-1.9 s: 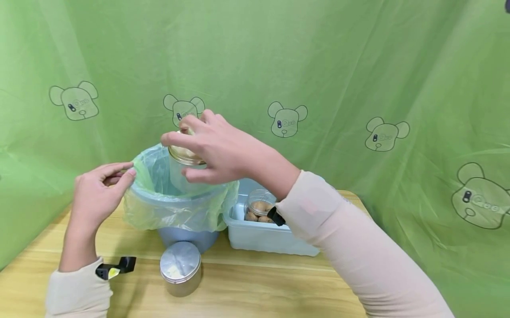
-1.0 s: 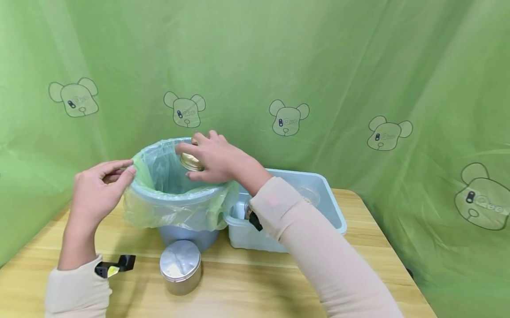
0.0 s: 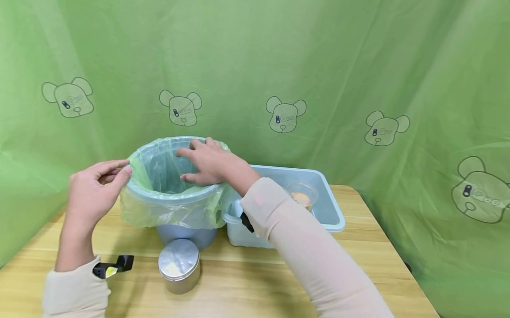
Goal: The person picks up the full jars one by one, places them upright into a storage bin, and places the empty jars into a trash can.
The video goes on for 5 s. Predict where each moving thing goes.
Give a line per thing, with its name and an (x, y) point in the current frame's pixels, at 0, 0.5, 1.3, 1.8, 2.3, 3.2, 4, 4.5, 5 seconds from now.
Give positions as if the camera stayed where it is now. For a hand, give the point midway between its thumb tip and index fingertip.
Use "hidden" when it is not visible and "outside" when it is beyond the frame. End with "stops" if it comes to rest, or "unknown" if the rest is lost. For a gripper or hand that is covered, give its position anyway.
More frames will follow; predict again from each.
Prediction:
right hand: (192, 166) (196, 158) (194, 177) (192, 205) (187, 233) (187, 266) (183, 274) (182, 274) (179, 283)

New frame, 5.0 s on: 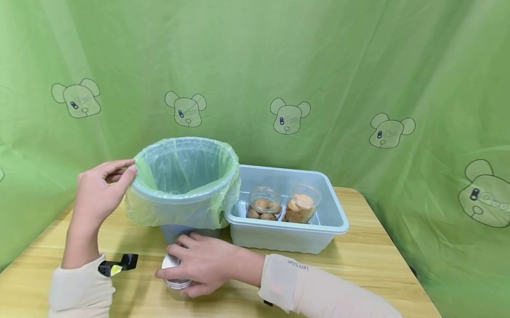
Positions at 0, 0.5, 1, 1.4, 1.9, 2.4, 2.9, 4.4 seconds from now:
empty clear jar with silver lid: (180, 274) (183, 279) (179, 285) (173, 283) (161, 268) (148, 243) (140, 195) (184, 161)
right hand: (182, 282) (185, 287) (181, 292) (176, 289) (161, 273) (145, 249) (135, 195) (185, 160)

